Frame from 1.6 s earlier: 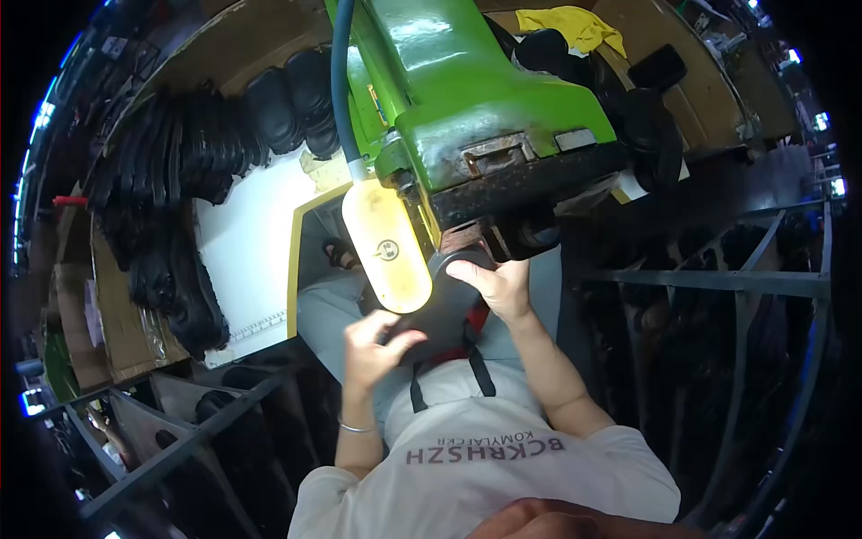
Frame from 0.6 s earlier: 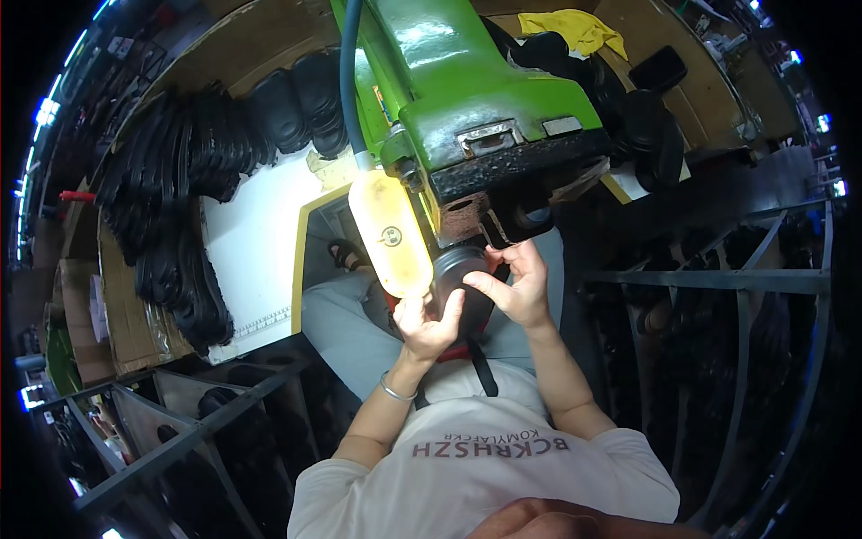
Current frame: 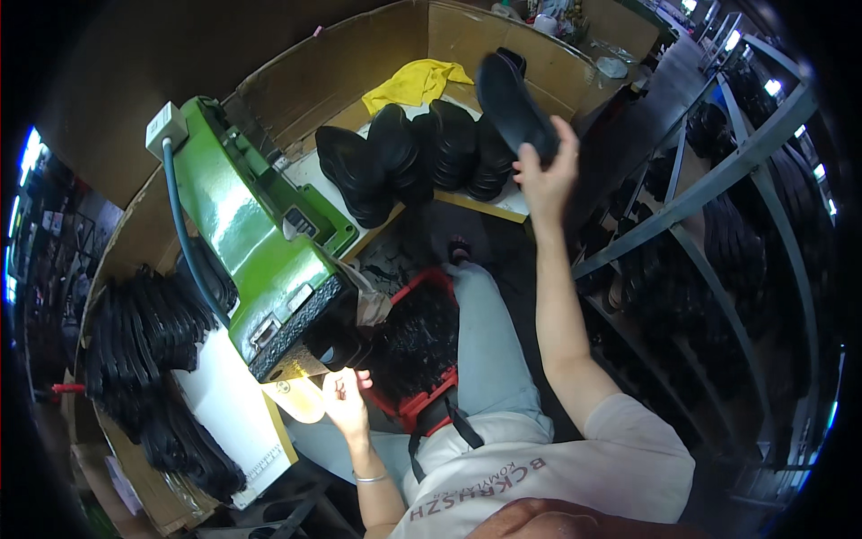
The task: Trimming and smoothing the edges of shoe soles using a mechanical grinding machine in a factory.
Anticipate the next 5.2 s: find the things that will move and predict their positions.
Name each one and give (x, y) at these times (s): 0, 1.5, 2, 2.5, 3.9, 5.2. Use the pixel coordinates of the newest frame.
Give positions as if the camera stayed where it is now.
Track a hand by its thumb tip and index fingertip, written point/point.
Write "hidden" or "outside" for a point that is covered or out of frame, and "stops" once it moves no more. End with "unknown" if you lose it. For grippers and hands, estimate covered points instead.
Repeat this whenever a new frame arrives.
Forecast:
black shoe sole: (515, 110) (536, 149) stops
double stack of black soles: (469, 151) (469, 151) (468, 143) (467, 147) (605, 372) (714, 448)
left hand: (349, 371)/(352, 373) (449, 236)/(449, 230) (427, 154)/(439, 158) (440, 153)/(420, 173) (569, 387)/(571, 331) (723, 431)/(717, 412)
right hand: (527, 148)/(554, 121) (528, 188)/(521, 184) (516, 137)/(498, 147) (507, 138)/(500, 145) (607, 429)/(619, 392) (699, 487)/(696, 475)

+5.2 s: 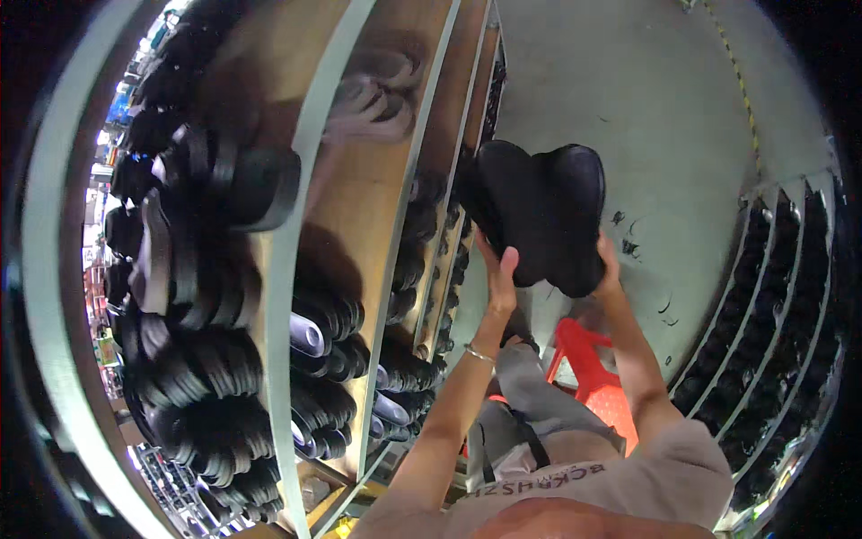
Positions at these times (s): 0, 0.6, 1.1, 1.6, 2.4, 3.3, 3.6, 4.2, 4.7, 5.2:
double stack of black soles: (536, 216) (478, 112) (462, 120) (458, 120) (451, 119) hidden hidden hidden hidden hidden
double stack of black soles: outside outside outside outside outside outside outside outside outside (431, 537)
left hand: (512, 248)/(480, 223) (440, 154)/(439, 149) (454, 165)/(445, 166) unknown
right hand: (604, 242)/(582, 221) (501, 100)/(492, 104) unknown

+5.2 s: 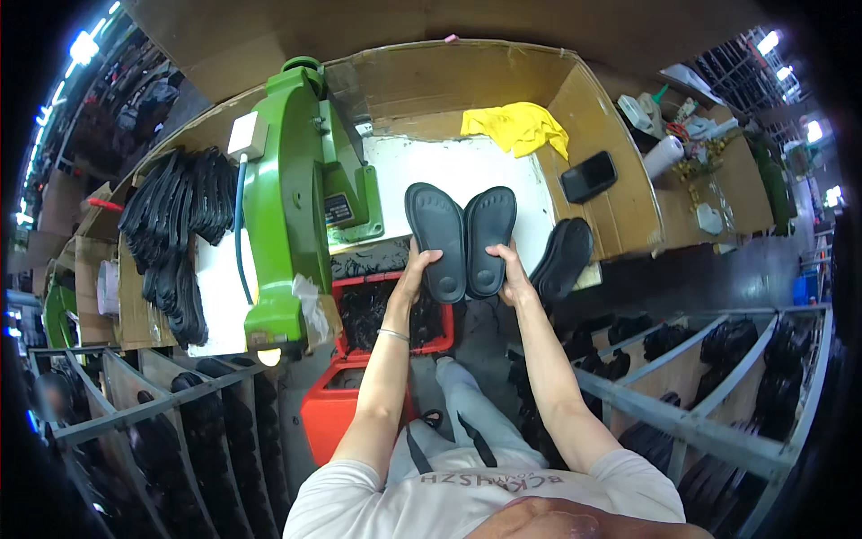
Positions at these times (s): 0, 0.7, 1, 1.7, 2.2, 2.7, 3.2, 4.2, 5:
double stack of black soles: (461, 241) (463, 464) (511, 535) outside outside outside outside outside hidden
left hand: (436, 255)/(431, 234) (433, 495)/(443, 476) outside/(503, 530) outside outside outside outside/(574, 537) (312, 521)/(311, 520) outside
right hand: (492, 251)/(494, 232) (495, 514)/(515, 475) outside outside outside outside outside outside outside

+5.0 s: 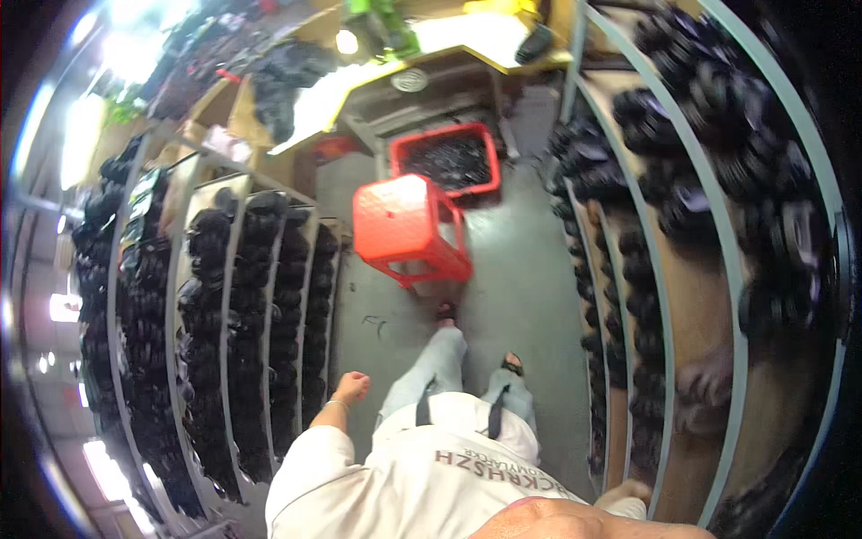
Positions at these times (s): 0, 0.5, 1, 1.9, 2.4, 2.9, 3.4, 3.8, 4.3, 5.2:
red plastic stool: (408, 229) (406, 233) (397, 242) stops
large bundle of black soles: (587, 162) (587, 162) (584, 175) (581, 173) (569, 173) (478, 179) (341, 156) (319, 118) (309, 102) (303, 96)
left hand: (368, 379)/(369, 380) (430, 236)/(427, 245) (590, 126)/(577, 124) (572, 151)/(548, 140) (541, 175)/(539, 174) (440, 196)/(447, 189) (321, 189)/(323, 179) (298, 146)/(303, 145) (286, 112)/(292, 115) (322, 116)/(323, 106)
right hand: (632, 447)/(630, 450) (578, 275)/(576, 278) (629, 199)/(620, 197) (618, 203)/(615, 203) (599, 205)/(613, 204) (507, 209)/(542, 191) (378, 164)/(395, 134) (347, 113)/(362, 94) (325, 90)/(343, 84) (334, 90)/(352, 88)

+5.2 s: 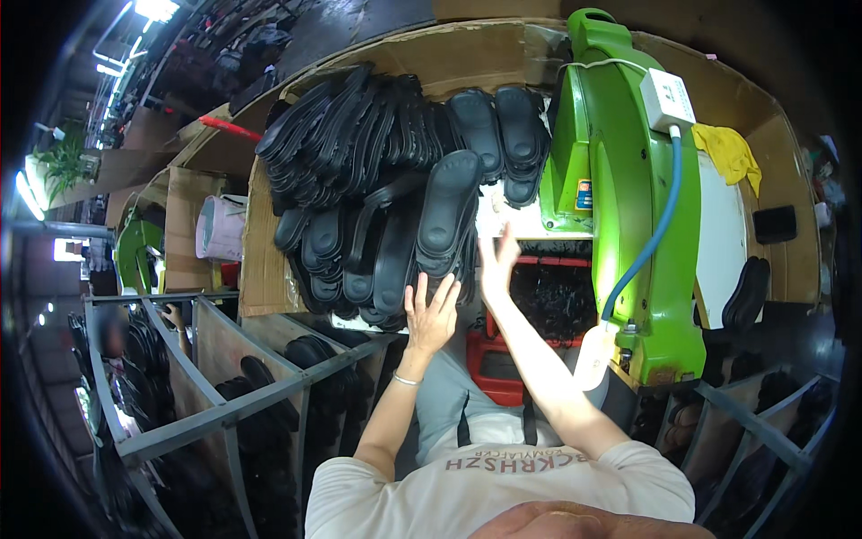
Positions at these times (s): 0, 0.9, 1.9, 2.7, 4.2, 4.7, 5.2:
short stack of black soles: (745, 294) (745, 294) (745, 293) (698, 209) hidden hidden hidden
large bundle of black soles: (415, 243) (432, 250) stops
black shoe sole: hidden (409, 364) (556, 342) (560, 354) (570, 354) (577, 366) (605, 368)
left hand: (454, 305)/(457, 286) (398, 401)/(378, 408) (551, 341)/(547, 330) (557, 338)/(552, 330) (527, 355)/(524, 338) (581, 347)/(582, 334) (578, 349)/(579, 338)
right hand: (478, 240)/(504, 229) (538, 341)/(546, 325) (728, 294)/(756, 292) (644, 307)/(666, 283) (621, 352)/(632, 330) (589, 358)/(604, 340) (640, 391)/(649, 379)

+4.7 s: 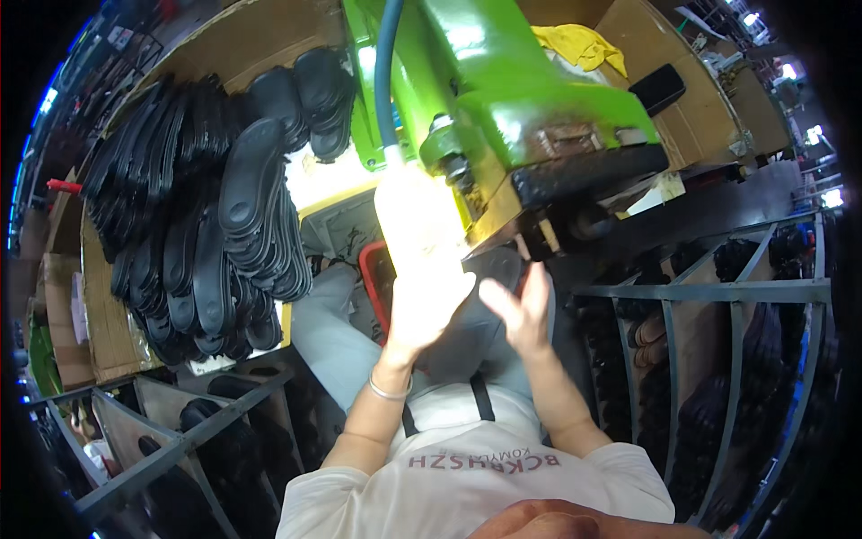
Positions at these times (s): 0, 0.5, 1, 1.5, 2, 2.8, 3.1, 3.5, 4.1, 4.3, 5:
black shoe sole: (471, 313) (516, 304) (538, 284) (469, 292) (459, 321) (500, 303) (501, 318) (498, 286) (461, 287) (436, 300) (444, 300)
left hand: (466, 287)/(461, 270) (466, 293)/(461, 278) (493, 279)/(480, 274) (408, 293)/(395, 271) (427, 362)/(415, 355) (496, 268)/(491, 257) (474, 296)/(472, 287) (428, 281)/(412, 260) (387, 307)/(375, 293) (370, 311)/(354, 297) (377, 316)/(365, 310)
right hand: (481, 294)/(491, 263) (579, 314)/(585, 295) (600, 272)/(606, 259) (548, 248)/(541, 232) (468, 268)/(475, 237) (486, 353)/(476, 346) (522, 360)/(515, 347) (556, 290)/(564, 270) (524, 263)/(535, 247) (511, 258)/(523, 245) (525, 266)/(526, 252)

